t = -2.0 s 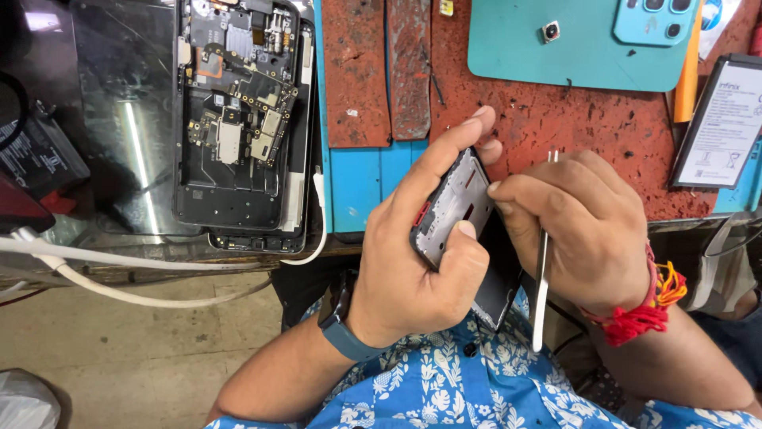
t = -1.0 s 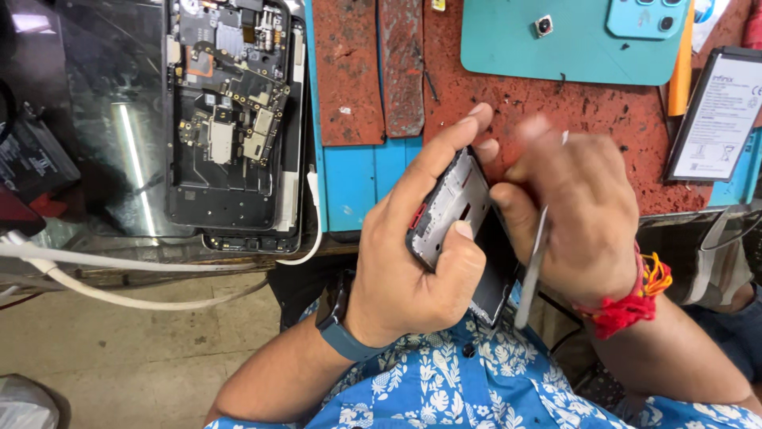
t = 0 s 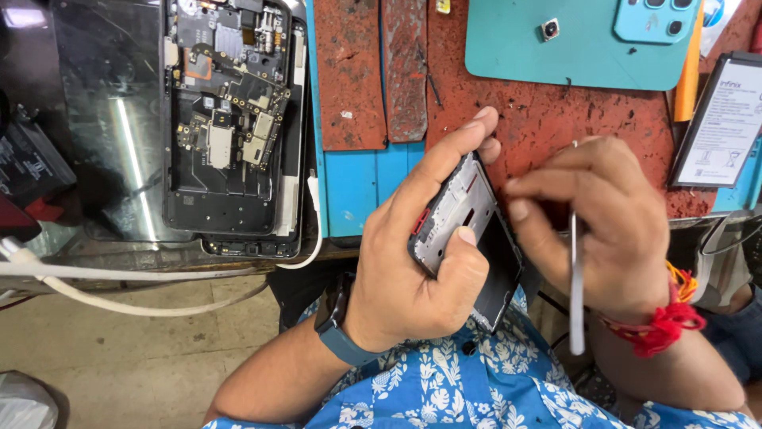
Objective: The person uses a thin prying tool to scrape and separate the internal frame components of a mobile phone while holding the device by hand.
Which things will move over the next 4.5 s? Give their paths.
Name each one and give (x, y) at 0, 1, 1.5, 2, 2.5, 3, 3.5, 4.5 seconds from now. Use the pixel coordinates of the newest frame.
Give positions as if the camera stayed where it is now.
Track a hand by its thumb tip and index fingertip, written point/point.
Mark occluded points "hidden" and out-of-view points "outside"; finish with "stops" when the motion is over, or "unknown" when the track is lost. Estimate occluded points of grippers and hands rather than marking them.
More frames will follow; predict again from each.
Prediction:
thin metal tweezers: (576, 248) (619, 315) (592, 298) (570, 297) (565, 303) (579, 305) (582, 309) (587, 290)
left hand: (456, 238)/(470, 135) (451, 224)/(462, 116) (452, 226)/(464, 119) (451, 225)/(462, 124) (453, 225)/(464, 126) (451, 225)/(460, 129) (451, 228)/(463, 129) (446, 226)/(457, 128)
right hand: (523, 201)/(525, 184) (550, 259)/(585, 262) (520, 249)/(558, 261) (507, 250)/(542, 257) (504, 255)/(538, 263) (509, 248)/(544, 262) (548, 234)/(537, 231) (516, 266)/(525, 242)

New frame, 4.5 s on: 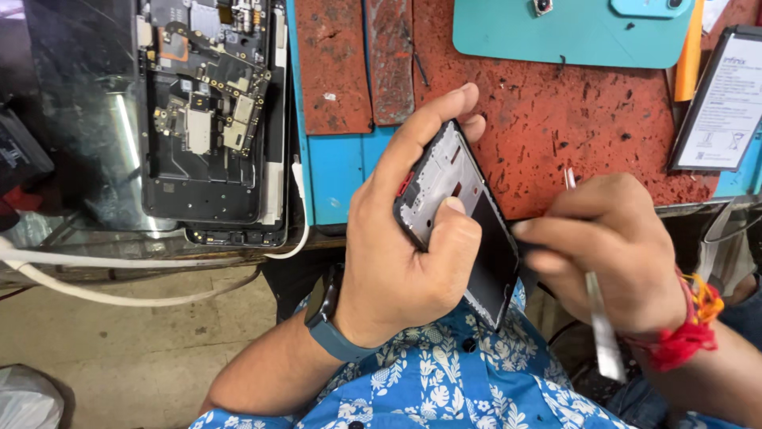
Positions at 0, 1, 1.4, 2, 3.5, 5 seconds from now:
thin metal tweezers: (592, 276) (589, 282) (569, 277) (567, 263) (574, 264) (724, 274)
right hand: (518, 253)/(527, 227) (522, 245)/(555, 247) (511, 242)/(537, 244) (507, 224)/(534, 226) (511, 226)/(551, 234) outside/(664, 241)

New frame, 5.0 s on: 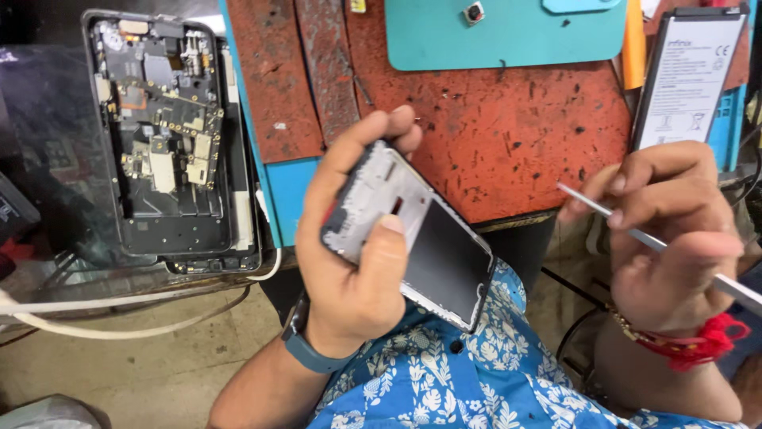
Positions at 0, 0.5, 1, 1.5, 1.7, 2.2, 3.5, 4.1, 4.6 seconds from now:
black and silver phone frame: (412, 237) (407, 225) (383, 230) (380, 252) (389, 256) (418, 279) (422, 299) stops
thin metal tweezers: (669, 250) (635, 254) (664, 255) (650, 269) (665, 282) (592, 282) (554, 285) (548, 297) (554, 284)
left hand: (385, 216)/(375, 122) (368, 204)/(351, 116) (339, 232)/(281, 142) (354, 271)/(248, 203) (362, 273)/(256, 199) (398, 305)/(307, 258) (441, 325)/(360, 325) (445, 325)/(372, 327) (443, 326)/(365, 330)
right hand: (720, 246)/(618, 223) (563, 231)/(589, 215) (596, 218)/(626, 222) (587, 213)/(614, 217) (592, 225)/(614, 230) (519, 243)/(553, 236) (492, 232)/(521, 248) (487, 246)/(511, 257) (491, 244)/(516, 251)

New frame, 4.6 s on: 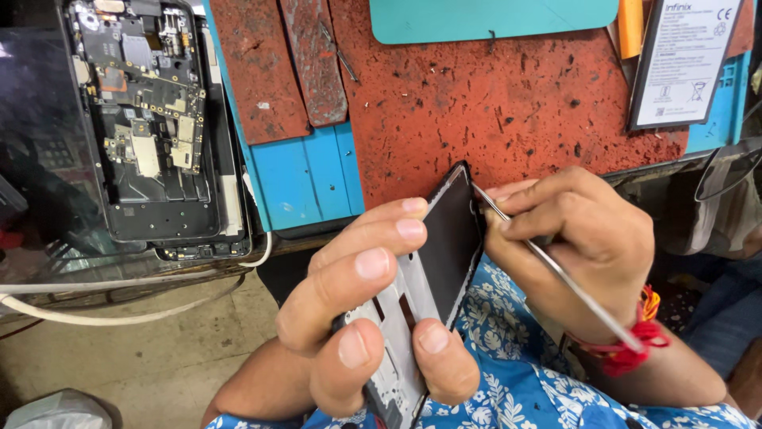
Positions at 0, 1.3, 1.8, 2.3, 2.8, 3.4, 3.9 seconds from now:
thin metal tweezers: (555, 266) (549, 263) (536, 256) (578, 253) (570, 263) (560, 259) (563, 242)
left hand: (436, 316)/(347, 326) (433, 313)/(346, 321) (427, 307)/(339, 319) (419, 316)/(326, 330) (420, 314)/(324, 330) (417, 312)/(326, 328) (411, 308)/(306, 317)
right hand: (488, 225)/(514, 232) (482, 215)/(506, 223) (478, 204)/(501, 213) (509, 209)/(541, 208) (497, 219)/(521, 226) (485, 208)/(515, 221) (491, 197)/(519, 208)

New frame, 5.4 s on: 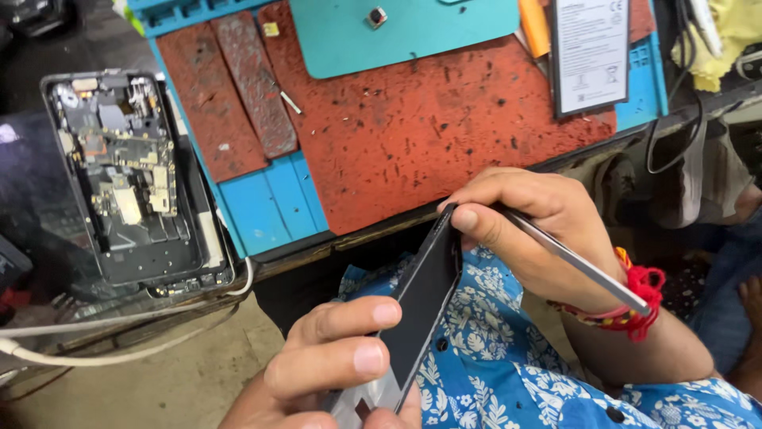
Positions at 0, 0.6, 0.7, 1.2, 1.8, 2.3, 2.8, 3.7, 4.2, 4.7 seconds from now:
black and silver phone frame: (399, 340) (342, 276) (330, 263) (326, 255) (333, 256) (360, 267) (376, 272) (375, 279) (382, 291) (412, 256)
thin metal tweezers: (560, 249) (657, 246) (640, 248) (524, 249) (537, 252) (534, 251) (524, 261) (503, 276) (556, 255) (584, 218)
left hand: (407, 396)/(340, 407) (325, 306)/(190, 319) (314, 293)/(173, 301) (311, 286)/(190, 300) (337, 288)/(202, 328) (389, 308)/(311, 339) (410, 313)/(348, 326) (407, 311)/(345, 337) (437, 343)/(333, 333) (420, 368)/(328, 256)
right hand: (460, 218)/(449, 212) (652, 188)/(604, 204) (591, 193)/(588, 211) (457, 222)/(485, 229) (471, 231)/(496, 236) (465, 230)/(490, 235) (448, 227)/(475, 237) (439, 228)/(461, 237) (500, 198)/(492, 183) (496, 170)/(482, 174)

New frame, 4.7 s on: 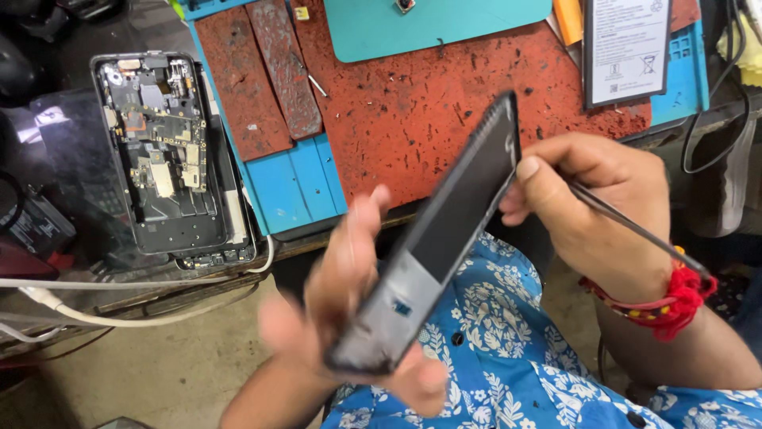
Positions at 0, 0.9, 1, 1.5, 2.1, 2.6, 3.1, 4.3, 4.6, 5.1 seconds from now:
black and silver phone frame: (436, 244) (382, 162) (379, 159) (378, 161) (387, 162) (386, 162) (378, 166) stops
thin metal tweezers: (619, 218) (549, 214) (523, 209) (492, 214) (482, 259) (465, 282) (454, 308) (469, 279) (479, 264) (470, 317)
left hand: (436, 354)/(355, 234) (365, 239)/(339, 177) (365, 236)/(353, 184) (367, 234)/(374, 197) (344, 249)/(387, 206) (337, 273)/(369, 192) (321, 277)/(362, 173) (320, 271)/(352, 166) stops
right hand: (528, 164)/(513, 168) (495, 167)/(508, 152) (468, 178)/(476, 158) (445, 182)/(439, 165) (424, 227)/(426, 211) (416, 243)/(409, 244) (413, 266)/(404, 260) (422, 241)/(415, 238) (426, 220)/(425, 216) (420, 287)/(411, 278)

